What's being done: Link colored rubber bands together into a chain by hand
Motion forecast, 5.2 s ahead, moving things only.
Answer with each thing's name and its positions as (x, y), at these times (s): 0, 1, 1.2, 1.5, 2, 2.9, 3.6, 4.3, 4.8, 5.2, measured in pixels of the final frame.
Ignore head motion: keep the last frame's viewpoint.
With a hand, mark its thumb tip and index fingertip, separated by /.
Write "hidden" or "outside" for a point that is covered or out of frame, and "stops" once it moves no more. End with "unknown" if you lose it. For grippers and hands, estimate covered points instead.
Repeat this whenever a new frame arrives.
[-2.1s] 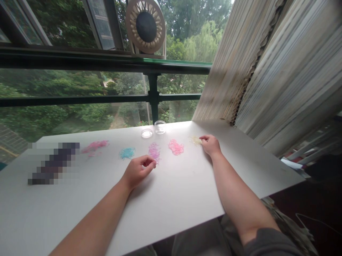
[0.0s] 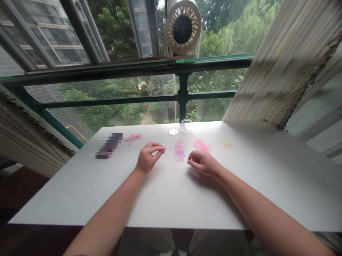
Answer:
left hand: (163, 151)/(165, 149) (184, 160)/(187, 158) (184, 160)/(187, 157) (185, 160)/(188, 158) (184, 160)/(187, 158) (183, 162)/(184, 159) (183, 162)/(183, 161) stops
right hand: (190, 163)/(190, 164) (188, 159)/(186, 158) (188, 158)/(187, 159) (189, 159)/(189, 159) (186, 160)/(185, 159) (187, 161)/(188, 162) stops

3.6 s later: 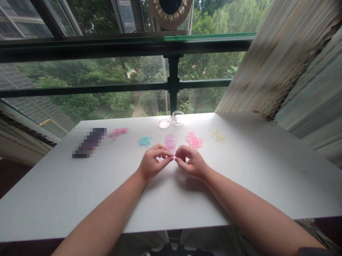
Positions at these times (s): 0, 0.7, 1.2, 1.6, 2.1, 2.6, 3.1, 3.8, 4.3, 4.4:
right hand: (177, 161)/(178, 160) (177, 161)/(178, 160) (178, 159)/(178, 160) (178, 160)/(177, 159) (177, 159)/(177, 160) (178, 157)/(178, 159) (188, 147)/(188, 148) (178, 161)/(178, 164) (182, 156)/(181, 157) (186, 152)/(185, 153)

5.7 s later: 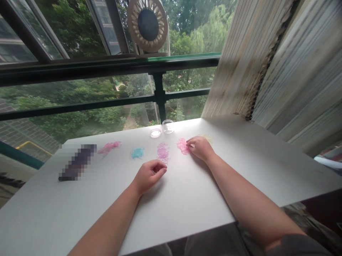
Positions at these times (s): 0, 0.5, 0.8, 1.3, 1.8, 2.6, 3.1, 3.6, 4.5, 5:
left hand: (165, 169)/(166, 170) (165, 169)/(165, 170) (164, 169)/(165, 169) (164, 169)/(165, 169) (165, 169)/(165, 170) (165, 170)/(165, 170) (165, 170)/(165, 170) (165, 170)/(166, 170) (163, 151)/(164, 152) (116, 155)/(117, 154)
right hand: (190, 146)/(186, 147) (191, 146)/(186, 147) (196, 146)/(187, 147) (195, 146)/(185, 141) (194, 146)/(185, 134) (191, 148)/(184, 148) (194, 146)/(187, 135) (193, 143)/(188, 133) (181, 155)/(187, 156) (183, 152)/(187, 154)

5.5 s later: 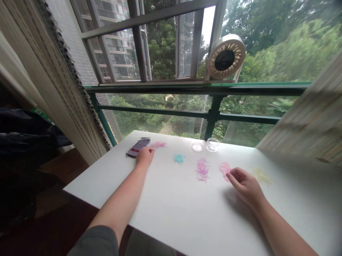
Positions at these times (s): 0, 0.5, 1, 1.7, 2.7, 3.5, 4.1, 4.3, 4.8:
left hand: (153, 151)/(153, 151) (150, 150)/(150, 151) (173, 156)/(174, 158) (207, 177)/(203, 181) (207, 179)/(206, 175) (206, 179)/(205, 179) stops
right hand: (227, 175)/(230, 180) (226, 175)/(230, 180) (220, 177)/(223, 181) (213, 183)/(211, 179) (211, 181)/(211, 182) (211, 180)/(211, 181) (211, 182)/(210, 181) (212, 183)/(211, 182) (212, 182)/(213, 182)

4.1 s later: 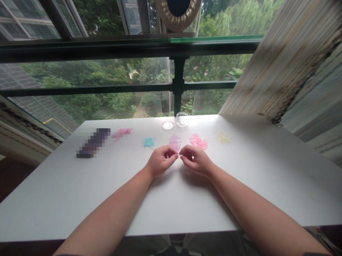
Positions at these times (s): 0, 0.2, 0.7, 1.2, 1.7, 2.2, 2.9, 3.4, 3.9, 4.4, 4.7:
left hand: (177, 156)/(177, 156) (177, 156)/(177, 156) (176, 157)/(176, 156) (177, 158)/(177, 158) (161, 148)/(163, 149) (141, 141)/(141, 140) (145, 143)/(147, 142) (145, 142)/(148, 142) (144, 142)/(147, 140) (136, 144)/(127, 139) (122, 147)/(111, 145)

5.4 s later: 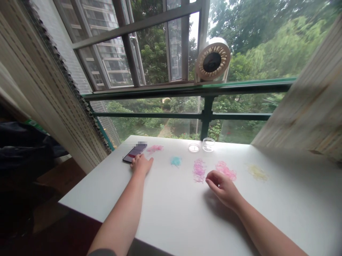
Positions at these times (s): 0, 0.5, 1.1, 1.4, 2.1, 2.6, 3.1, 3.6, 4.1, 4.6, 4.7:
left hand: (152, 158)/(146, 156) (152, 158)/(145, 155) (151, 157)/(147, 153) (167, 157)/(167, 155) (203, 175)/(203, 173) (202, 177)/(201, 175) (202, 179)/(200, 176) (201, 179)/(199, 176) (202, 180)/(201, 177) (199, 182)/(200, 179) (196, 183)/(199, 181)
right hand: (208, 181)/(208, 184) (208, 181)/(209, 183) (208, 182)/(209, 183) (207, 182)/(208, 184) (209, 180)/(208, 174) (209, 182)/(207, 181) (210, 183)/(210, 184) (208, 184)/(209, 184) stops

